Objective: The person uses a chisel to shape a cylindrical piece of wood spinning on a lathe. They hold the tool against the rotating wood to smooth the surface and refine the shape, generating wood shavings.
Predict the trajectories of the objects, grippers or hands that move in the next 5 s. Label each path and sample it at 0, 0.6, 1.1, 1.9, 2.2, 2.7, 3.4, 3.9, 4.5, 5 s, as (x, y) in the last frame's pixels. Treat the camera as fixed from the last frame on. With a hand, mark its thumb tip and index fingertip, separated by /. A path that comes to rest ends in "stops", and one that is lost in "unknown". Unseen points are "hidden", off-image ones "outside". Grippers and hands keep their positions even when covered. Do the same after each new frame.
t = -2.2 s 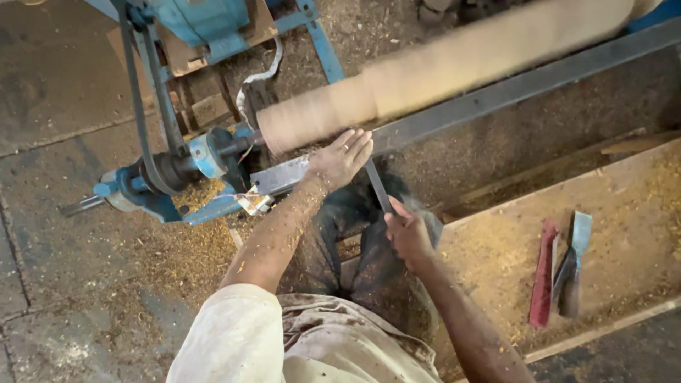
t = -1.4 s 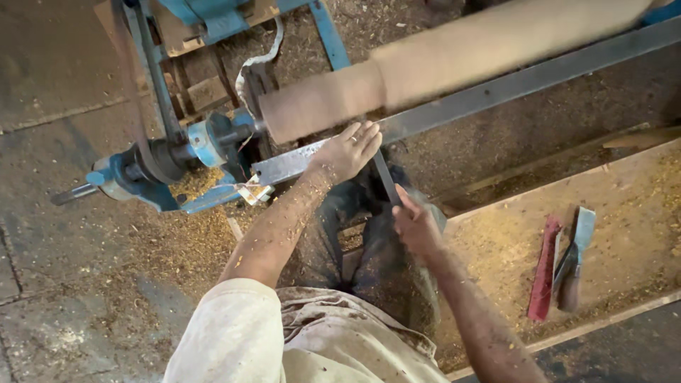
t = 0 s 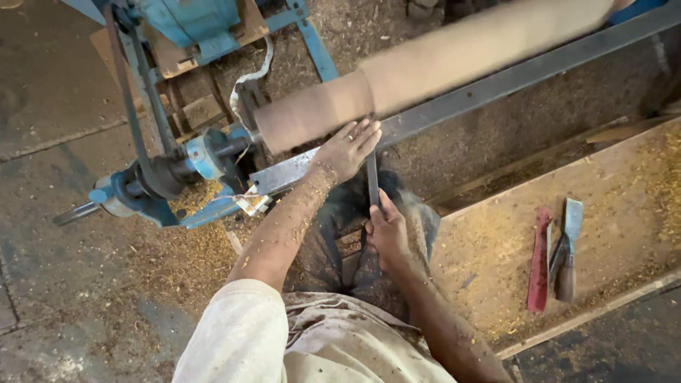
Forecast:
long narrow steel chisel: (373, 191) (385, 195) (373, 196) (370, 198) (381, 195) (382, 191) (383, 190) (390, 184) (379, 188) (376, 188)
left hand: (362, 152)/(377, 132) (349, 166)/(356, 145) (349, 168)/(357, 146) (354, 161)/(367, 141) (357, 160)/(366, 140) (355, 159)/(365, 139) (354, 157)/(366, 136) (359, 156)/(367, 134) (362, 149)/(376, 128) (365, 151)/(377, 131)
right hand: (372, 208)/(373, 188) (391, 211)/(384, 192) (381, 216)/(377, 200) (372, 218)/(370, 196) (383, 212)/(379, 191) (386, 208)/(384, 191) (388, 209)/(384, 191) (397, 204)/(392, 188) (380, 203)/(376, 186) (375, 204)/(374, 185)

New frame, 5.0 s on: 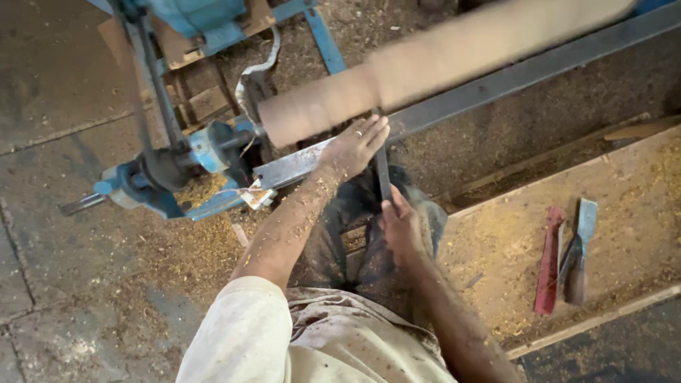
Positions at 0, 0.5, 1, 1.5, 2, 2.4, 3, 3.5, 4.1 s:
long narrow steel chisel: (384, 185) (380, 193) (378, 190) (365, 197) (367, 194) (379, 188) (366, 198) (366, 197) (379, 195)
left hand: (374, 147)/(387, 126) (350, 163)/(357, 144) (349, 162)/(355, 141) (347, 162)/(357, 139) (341, 162)/(349, 141) (343, 162)/(346, 140) (343, 163)/(351, 140) (343, 163)/(350, 140) (351, 161)/(357, 138)
right hand: (383, 202)/(382, 182) (390, 213)/(384, 194) (389, 208)/(384, 190) (365, 217)/(363, 197) (371, 215)/(370, 193) (389, 206)/(382, 181) (370, 218)/(367, 199) (370, 218)/(368, 198) (386, 211)/(383, 196)

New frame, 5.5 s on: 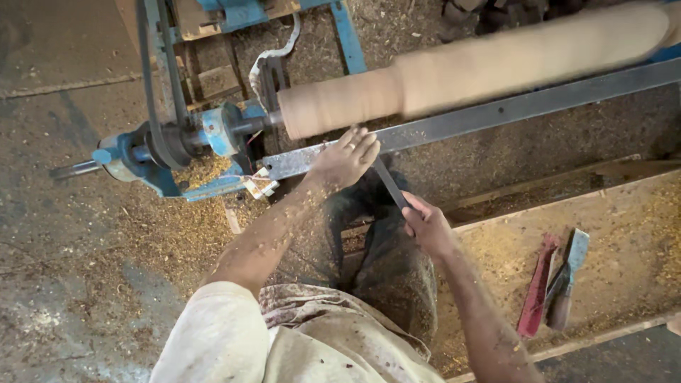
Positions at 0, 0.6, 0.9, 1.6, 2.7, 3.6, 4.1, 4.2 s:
long narrow steel chisel: (397, 196) (385, 200) (401, 196) (468, 263) (471, 256) stops
wide flat chisel with wooden handle: (567, 279) (567, 279) (567, 279) (567, 279) (443, 216) (395, 170) (389, 171) (389, 170)
left hand: (367, 162)/(374, 142) (371, 161)/(386, 139) (371, 158)/(385, 137) (337, 141)/(337, 129) (422, 175)/(426, 164) (366, 156)/(384, 136) stops
right hand: (405, 211)/(399, 192) (380, 215)/(380, 196) (399, 213)/(398, 195) (445, 288)/(448, 275) (418, 243)/(420, 242) (382, 197)/(392, 175) (375, 197)/(389, 174) (375, 197)/(388, 174)

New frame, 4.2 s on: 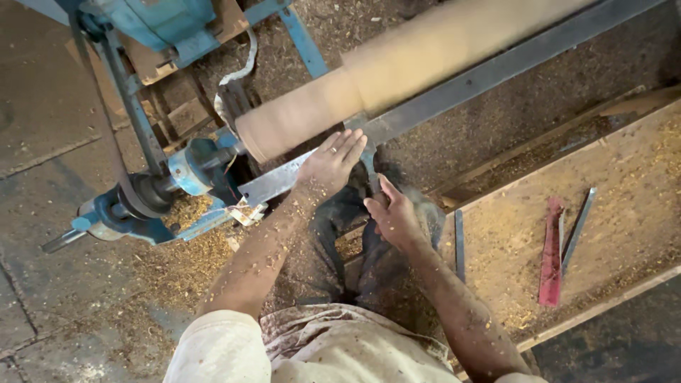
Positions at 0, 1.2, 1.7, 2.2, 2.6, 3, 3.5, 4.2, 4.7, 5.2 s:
long narrow steel chisel: (460, 261) (460, 261) (460, 261) (460, 261) (459, 310) (355, 290) (451, 246) (403, 226) (378, 203) (371, 184)
wide flat chisel with wooden handle: (371, 176) (368, 174) (482, 233) (502, 265) stops
left hand: (347, 160)/(360, 136) (349, 153)/(355, 131) (333, 100)/(317, 76) (342, 103)/(325, 81) (235, 224)/(222, 211) (242, 240)/(241, 227) (356, 93)/(331, 59) (410, 215)/(414, 202) (389, 193)/(388, 199) (352, 160)/(369, 139)
right hand: (366, 202)/(376, 174) (362, 195)/(370, 170) (464, 254)/(463, 246) (470, 269)/(479, 265) (461, 282)/(460, 284) (418, 257)/(417, 263) (458, 255)/(457, 265) (441, 212)/(441, 196) (402, 240)/(401, 233) (387, 229)/(396, 209)

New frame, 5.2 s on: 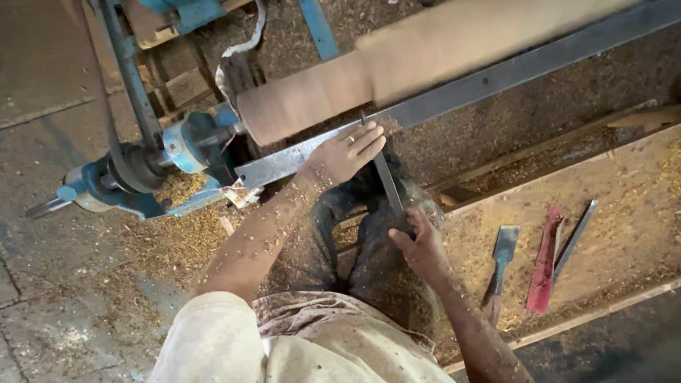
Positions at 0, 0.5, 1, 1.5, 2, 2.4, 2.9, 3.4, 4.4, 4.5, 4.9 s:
long narrow steel chisel: (393, 195) (390, 195) (394, 189) (397, 187) (400, 183) (399, 181) (390, 184) (397, 186) (405, 176) (404, 175) (395, 177)
left hand: (363, 159)/(382, 139) (364, 154)/(381, 134) (366, 148)/(381, 128) (365, 148)/(378, 125) (364, 143)/(377, 120) (366, 137)/(376, 116) (366, 139)/(376, 119) (367, 139)/(376, 120) (367, 136)/(374, 116) stops
right hand: (391, 231)/(402, 211) (400, 220)/(388, 223) (400, 216)/(399, 193) (403, 211)/(398, 189) (406, 203)/(407, 183) (405, 197)/(406, 178) (397, 205)/(393, 181) (402, 201)/(398, 178) (419, 194)/(412, 171) (420, 191)/(412, 170) (406, 195)/(402, 175)

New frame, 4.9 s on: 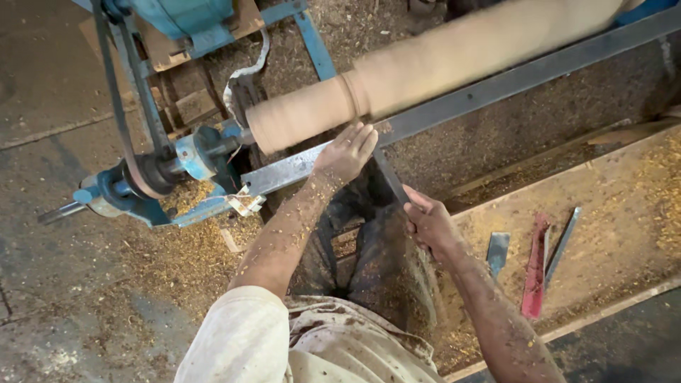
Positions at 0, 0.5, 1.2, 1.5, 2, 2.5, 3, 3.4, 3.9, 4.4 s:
long narrow steel chisel: (396, 187) (392, 210) (351, 235) (355, 224) (425, 248) (488, 283) (445, 255) (350, 228) stops
left hand: (366, 150)/(373, 131) (358, 162)/(366, 147) (342, 263)/(344, 251) (354, 250)/(357, 239) (432, 288)/(439, 274) (515, 315)/(526, 303) (459, 294)/(472, 285) (348, 245)/(347, 235) (351, 243)/(351, 233) (355, 239)/(355, 229)
right hand: (405, 207)/(399, 188) (406, 244)/(405, 228) (329, 218)/(324, 218) (340, 224)/(336, 214) (399, 227)/(398, 217) (448, 259)/(448, 252) (420, 234)/(419, 222) (343, 228)/(341, 221) stops

